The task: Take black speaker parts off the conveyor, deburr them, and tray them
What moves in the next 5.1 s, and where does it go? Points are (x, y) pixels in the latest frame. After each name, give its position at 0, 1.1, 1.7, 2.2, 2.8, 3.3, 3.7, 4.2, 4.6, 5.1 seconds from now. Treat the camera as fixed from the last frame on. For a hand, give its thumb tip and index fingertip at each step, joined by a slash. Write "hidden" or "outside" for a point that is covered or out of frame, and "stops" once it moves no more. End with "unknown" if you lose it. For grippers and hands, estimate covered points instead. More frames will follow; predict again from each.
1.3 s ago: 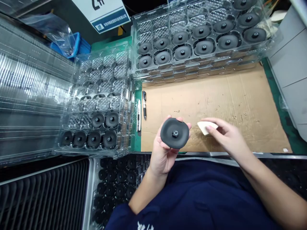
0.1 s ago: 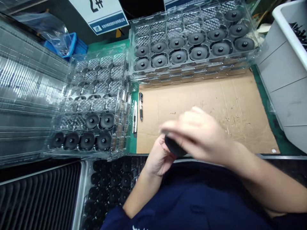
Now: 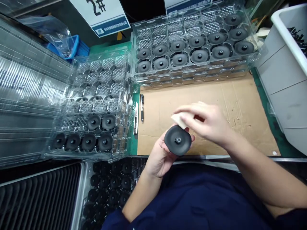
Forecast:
black oval speaker part: (178, 141) (167, 121) (160, 109) (166, 106) (169, 101) (165, 104) (191, 114) (192, 121) (191, 127) (196, 127)
white wedge sponge: (179, 120) (178, 101) (187, 121) (159, 97) (198, 104) (190, 109) (186, 110) stops
left hand: (173, 143)/(179, 129) (158, 119)/(167, 111) (146, 110)/(161, 102) (162, 110)/(163, 99) (166, 109)/(166, 91) (155, 108)/(159, 94) (202, 138)/(177, 91) (204, 145)/(175, 91) (206, 153)/(179, 94) (209, 154)/(184, 94)
right hand: (183, 121)/(175, 118) (177, 109)/(171, 105) (186, 120)/(182, 119) (182, 106)/(166, 100) (203, 106)/(195, 97) (190, 110)/(183, 107) (208, 113)/(205, 105) (205, 124)/(211, 118) (205, 133)/(221, 132) (210, 133)/(223, 135)

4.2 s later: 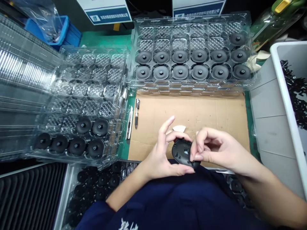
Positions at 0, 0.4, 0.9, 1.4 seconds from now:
black oval speaker part: (185, 153) (183, 157) (188, 155) (190, 146)
left hand: (193, 175)/(173, 117) (193, 184)/(176, 119) (195, 182)/(181, 121) (197, 170)/(184, 121)
right hand: (195, 159)/(202, 153) (194, 166)/(208, 167) (199, 164)/(209, 169) (212, 148)/(212, 147)

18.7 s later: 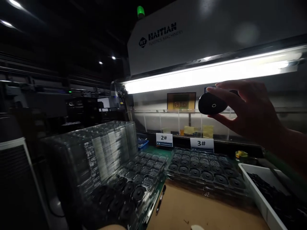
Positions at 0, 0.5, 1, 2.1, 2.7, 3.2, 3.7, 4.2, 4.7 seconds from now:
white wedge sponge: (198, 227) (198, 227) (198, 227) (200, 229) (183, 222) (182, 224) (188, 206) (183, 218) outside
black oval speaker part: (213, 103) (207, 185) outside (179, 214) (178, 216) stops

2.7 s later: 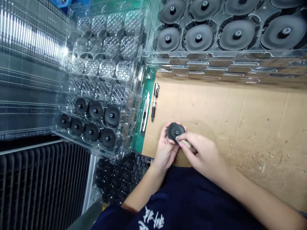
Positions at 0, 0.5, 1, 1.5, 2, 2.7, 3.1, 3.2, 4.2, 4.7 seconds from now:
white wedge sponge: (185, 142) (182, 143) (192, 120) (185, 137) (212, 154) (189, 183) outside outside outside outside
black oval speaker part: (176, 133) (176, 132) (176, 132) (175, 133) (179, 133) (194, 178) (200, 199) (207, 202) (209, 202) (219, 209)
left hand: (177, 139)/(171, 124) (176, 138)/(170, 124) (176, 138)/(171, 124) (174, 139)/(171, 123) (176, 139)/(173, 121) (193, 193)/(190, 155) (203, 227)/(194, 163) outside/(193, 155) (221, 224)/(209, 168) (225, 226)/(215, 177)
right hand: (186, 136)/(182, 133) (186, 136)/(182, 134) (190, 124)/(185, 122) (187, 135)/(181, 132) (210, 151)/(206, 147) (202, 202)/(188, 193) outside outside outside outside

